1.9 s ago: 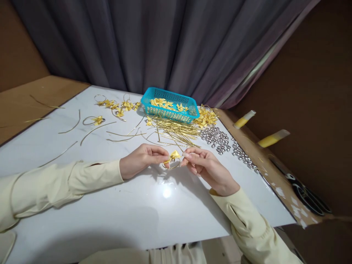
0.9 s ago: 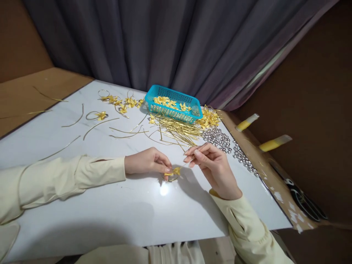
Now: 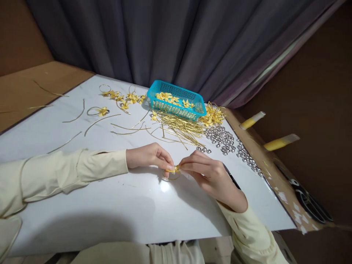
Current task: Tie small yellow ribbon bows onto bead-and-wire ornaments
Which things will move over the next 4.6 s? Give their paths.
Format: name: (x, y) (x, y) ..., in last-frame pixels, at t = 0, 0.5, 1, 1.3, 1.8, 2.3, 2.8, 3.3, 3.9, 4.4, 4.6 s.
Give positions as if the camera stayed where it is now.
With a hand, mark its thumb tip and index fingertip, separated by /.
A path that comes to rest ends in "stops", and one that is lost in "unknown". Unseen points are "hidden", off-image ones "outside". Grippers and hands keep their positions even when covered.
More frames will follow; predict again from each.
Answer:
yellow ribbon bow with bead and gold wire: (174, 170) (173, 170) (173, 171) (175, 169) (177, 159) (177, 150) (180, 151) (179, 147) (178, 148) (176, 151) (177, 152)
left hand: (176, 170)/(172, 173) (176, 171)/(173, 173) (175, 170)/(173, 174) (174, 167)/(174, 172) (174, 159)/(174, 163) (174, 151)/(173, 153) (178, 153)/(177, 153) (176, 149)/(175, 151) (175, 151)/(174, 151) (170, 156)/(172, 155) (170, 156)/(172, 155)
right hand: (189, 168)/(176, 174) (180, 167)/(178, 173) (179, 167)/(178, 172) (178, 164)/(179, 169) (181, 161)/(176, 164) (182, 155)/(179, 156) (186, 152)/(185, 151) (184, 155)/(185, 155) (179, 158)/(181, 161) (179, 159)/(180, 165) (179, 160)/(180, 166)

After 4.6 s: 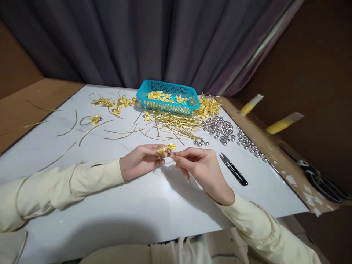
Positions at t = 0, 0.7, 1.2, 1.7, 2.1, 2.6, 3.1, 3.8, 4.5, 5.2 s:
yellow ribbon bow with bead and gold wire: (169, 149) (169, 149) (173, 152) (172, 160) (169, 165) stops
left hand: (164, 155)/(165, 153) (163, 154)/(164, 154) (171, 154)/(168, 160) (172, 160)/(167, 165) (170, 161)/(169, 165) (169, 162)/(167, 168) (167, 163)/(167, 168) (168, 163)/(167, 170) (172, 158)/(169, 165) (172, 169)/(165, 177)
right hand: (171, 157)/(174, 163) (174, 154)/(172, 160) (177, 159)/(182, 152) (177, 163)/(173, 156) (178, 164)/(173, 165) (178, 164)/(172, 165) (177, 165)/(172, 168) (174, 169)/(172, 170) (173, 166)/(174, 167) (176, 169)/(173, 171)

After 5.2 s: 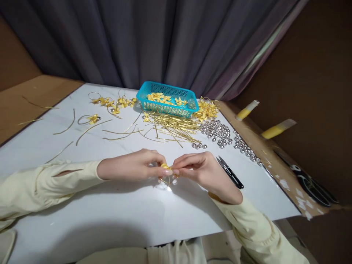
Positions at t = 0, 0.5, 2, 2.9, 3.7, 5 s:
yellow ribbon bow with bead and gold wire: (167, 169) (170, 164) (167, 143) stops
left hand: (170, 171)/(163, 179) (172, 165)/(168, 175) (163, 147)/(163, 149) (164, 148)/(164, 154) stops
right hand: (174, 171)/(171, 173) (174, 166)/(173, 159) (182, 168)/(174, 168) (173, 154)/(173, 156) (170, 156)/(171, 156) (171, 154)/(173, 158)

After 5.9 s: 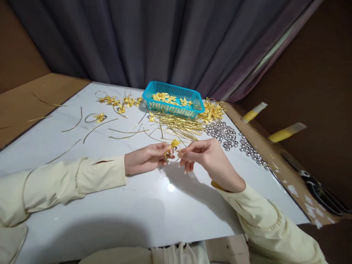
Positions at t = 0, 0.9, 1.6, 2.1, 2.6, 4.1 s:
yellow ribbon bow with bead and gold wire: (174, 145) (175, 146) (175, 148) (175, 146) (174, 144) (175, 153)
left hand: (172, 149)/(170, 153) (170, 151)/(168, 155) (170, 152)/(168, 156) (171, 150)/(170, 155) (172, 147)/(171, 153) (174, 151)/(172, 160)
right hand: (180, 156)/(181, 161) (178, 154)/(181, 161) (181, 152)/(180, 159) (180, 149)/(184, 149) (187, 147)/(184, 145) (185, 151)/(174, 153)

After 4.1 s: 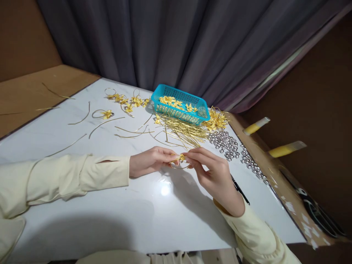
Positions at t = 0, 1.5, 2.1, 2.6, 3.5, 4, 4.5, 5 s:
left hand: (181, 156)/(178, 165) (176, 154)/(175, 160) (176, 156)/(175, 162) (175, 156)/(174, 162) (175, 158)/(179, 158) stops
right hand: (192, 157)/(180, 159) (196, 159)/(193, 163) (191, 164)/(187, 168) (189, 163)/(185, 171) (189, 164)/(185, 169) stops

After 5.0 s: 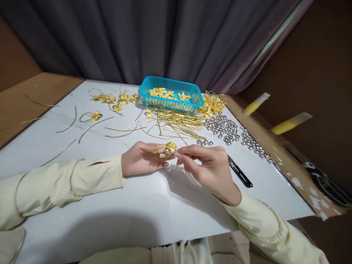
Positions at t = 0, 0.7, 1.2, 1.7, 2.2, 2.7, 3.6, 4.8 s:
yellow ribbon bow with bead and gold wire: (170, 147) (169, 147) (173, 148) (174, 147) (174, 145) (174, 144) (172, 155) (174, 151)
left hand: (163, 150)/(169, 150) (161, 148)/(159, 151) (166, 149)/(166, 154) (171, 147)/(167, 157) (170, 146)/(168, 154) (170, 145)/(169, 153) (170, 155)/(169, 163) (170, 150)/(169, 160)
right hand: (180, 155)/(176, 160) (182, 154)/(174, 159) (185, 153)/(178, 159) (184, 149)/(180, 156) (180, 149)/(180, 155) (179, 149)/(180, 156) (180, 159)/(171, 157) (194, 152)/(185, 156)

